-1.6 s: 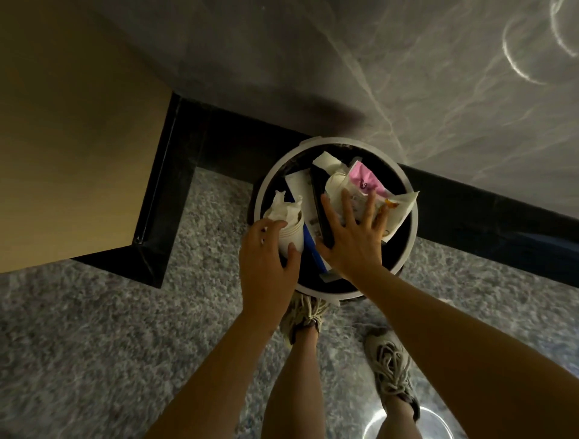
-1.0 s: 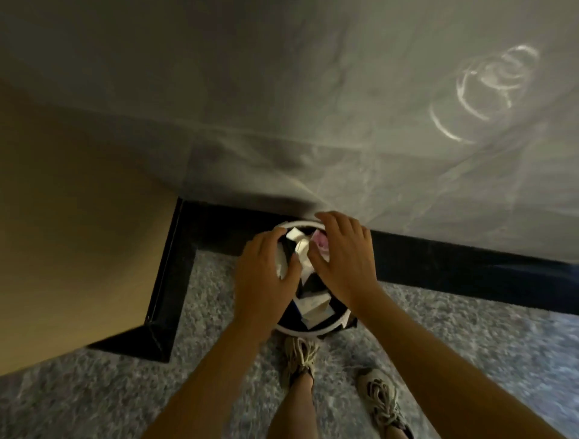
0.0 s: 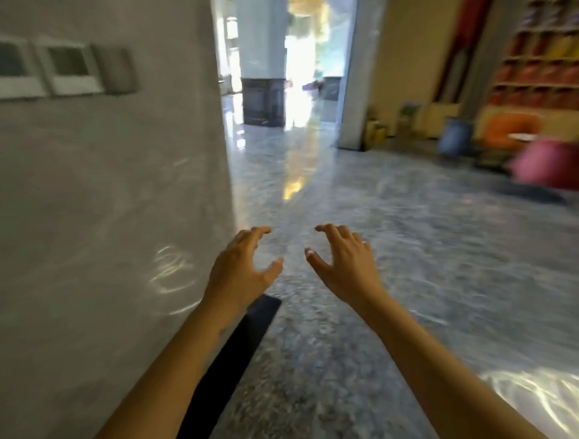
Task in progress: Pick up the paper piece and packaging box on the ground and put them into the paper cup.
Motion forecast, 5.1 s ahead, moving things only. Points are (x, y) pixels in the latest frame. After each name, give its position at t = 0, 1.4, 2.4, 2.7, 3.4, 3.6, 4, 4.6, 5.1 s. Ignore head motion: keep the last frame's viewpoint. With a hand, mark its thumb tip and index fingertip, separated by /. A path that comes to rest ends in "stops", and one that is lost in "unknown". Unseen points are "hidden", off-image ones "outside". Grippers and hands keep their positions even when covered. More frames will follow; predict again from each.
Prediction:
left hand: (281, 256)/(272, 225) outside outside outside outside outside outside outside outside
right hand: (305, 245)/(316, 221) outside outside outside outside outside outside outside outside

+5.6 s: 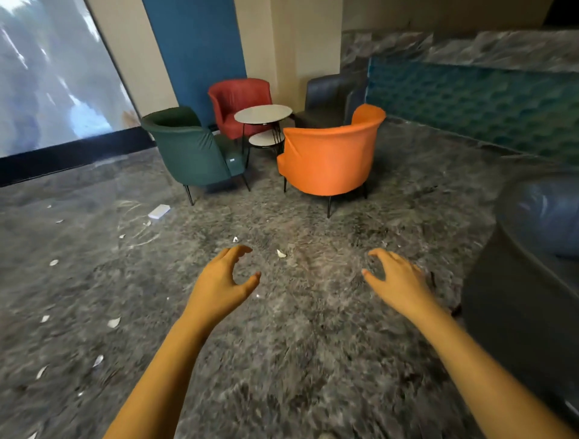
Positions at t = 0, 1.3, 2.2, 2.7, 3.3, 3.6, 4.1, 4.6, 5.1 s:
long white paper scrap: (281, 253) (281, 253) (281, 253) (274, 248) (243, 223) (233, 223) (226, 232) stops
left hand: (259, 272)/(251, 247) (239, 154)/(230, 155) (268, 247)/(262, 249) (267, 244)/(262, 247) (241, 227)/(241, 229) (232, 228)/(231, 228) (227, 235)/(226, 236) stops
right hand: (361, 267)/(368, 250) (250, 141)/(245, 140) (274, 248)/(269, 249) (271, 250)/(271, 249) (248, 222)/(245, 220) (241, 224)/(240, 222) (234, 239)/(232, 240) (228, 234)/(226, 235) (226, 239)/(226, 236)

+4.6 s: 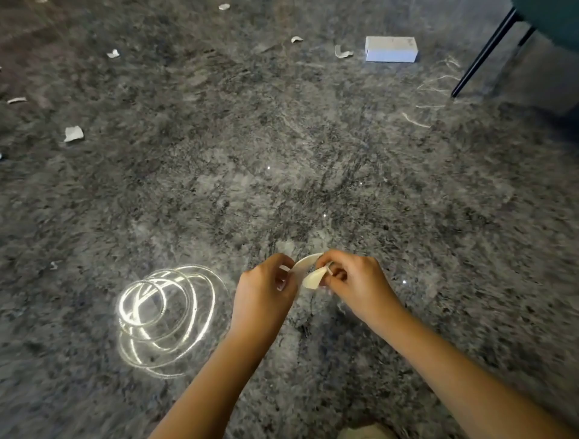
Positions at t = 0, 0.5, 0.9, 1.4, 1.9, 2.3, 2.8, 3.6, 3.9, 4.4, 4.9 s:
long white paper scrap: (303, 265) (205, 314) hidden hidden hidden outside outside outside outside outside outside
small curled paper scrap: (316, 277) (250, 288) hidden hidden hidden hidden hidden hidden hidden hidden hidden
squarish white paper scrap: (73, 134) (73, 134) (73, 134) (73, 134) (73, 134) (73, 134) (73, 134) outside hidden hidden hidden
left hand: (301, 269)/(297, 269) (250, 295)/(249, 289) outside unknown
right hand: (323, 277)/(315, 272) (252, 298)/(256, 294) outside unknown

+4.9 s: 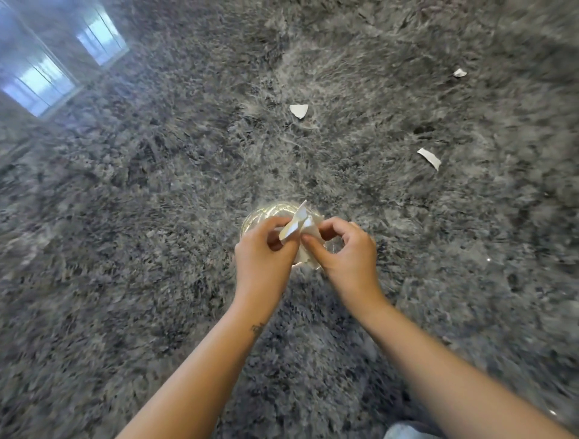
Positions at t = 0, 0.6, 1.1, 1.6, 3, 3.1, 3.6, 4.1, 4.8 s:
long white paper scrap: (297, 231) (276, 203) (297, 56) (332, 95) (289, 108) (286, 111) (288, 107) (324, 79) (414, 55)
triangular white paper scrap: (299, 110) (299, 110) (299, 110) (299, 110) (299, 110) (299, 110) (303, 96) (330, 83) hidden
left hand: (299, 228)/(299, 223) (295, 196)/(285, 201) (317, 50)/(300, 57) (341, 89)/(334, 88) (289, 101)/(287, 102) (285, 104)/(284, 105) (288, 100)/(287, 96) (332, 74)/(327, 65) (418, 52)/(416, 48)
right hand: (299, 231)/(307, 237) (317, 212)/(323, 197) (421, 130)/(427, 123) (418, 159)/(424, 158) (311, 102)/(313, 92) (302, 109)/(308, 98) (305, 92)/(303, 91) (328, 80)/(336, 78) (439, 71)/(444, 62)

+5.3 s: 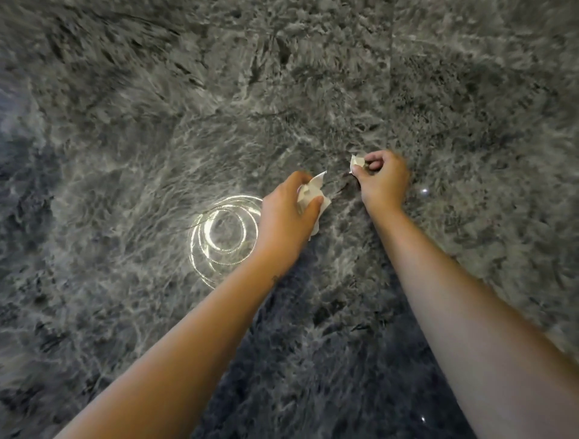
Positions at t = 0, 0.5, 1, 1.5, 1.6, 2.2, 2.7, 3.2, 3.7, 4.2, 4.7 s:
long white paper scrap: (313, 199) (304, 196) (285, 214) (272, 230) (297, 250) outside outside outside hidden hidden hidden
tiny crumpled paper scrap: (357, 163) (348, 160) (344, 165) (292, 255) (312, 275) hidden hidden hidden hidden hidden hidden
left hand: (319, 193)/(314, 184) (312, 191)/(303, 180) (291, 208)/(284, 197) (268, 221)/(272, 218) (288, 237)/(301, 241) outside outside outside unknown
right hand: (352, 164)/(363, 160) (351, 181)/(363, 168) (335, 167)/(344, 161) (277, 260)/(287, 233) (296, 277)/(307, 249) outside outside outside unknown

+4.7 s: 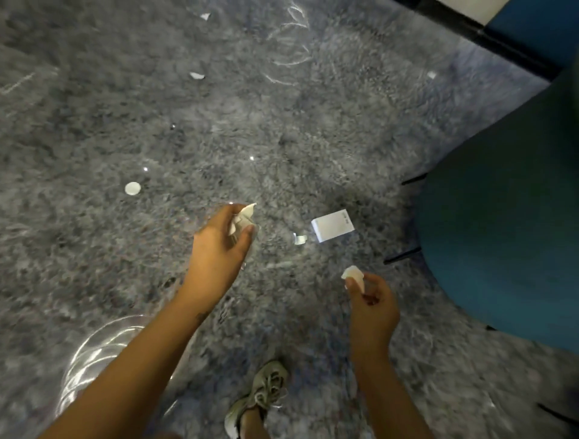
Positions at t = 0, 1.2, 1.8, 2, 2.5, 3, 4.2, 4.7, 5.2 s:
long white paper scrap: (242, 220) (293, 229) (272, 238) (271, 243) (253, 251) (251, 248) (296, 221) (278, 225) (244, 238)
torn white paper scrap: (354, 276) (330, 211) (296, 235) (293, 238) (257, 232) (260, 241) hidden hidden hidden
bent white paper scrap: (299, 239) (299, 239) (299, 239) (298, 241) (261, 234) (266, 244) hidden hidden hidden
white packaging box: (332, 225) (332, 225) (332, 225) (332, 225) (332, 225) (332, 225) (332, 226) (305, 214) (280, 208)
left hand: (251, 225)/(248, 211) (298, 232)/(291, 226) (275, 237)/(270, 233) (273, 243)/(268, 239) (254, 250)/(251, 247) (252, 245)/(247, 243) (295, 217)/(292, 215) (277, 222)/(274, 220) (243, 236)/(237, 233)
right hand: (348, 277)/(354, 277) (329, 209)/(329, 208) (294, 239)/(287, 235) (294, 242)/(292, 238) (253, 232)/(254, 228) (257, 241)/(258, 234) (336, 241)/(321, 215) (309, 229)/(300, 202) (285, 224)/(273, 192)

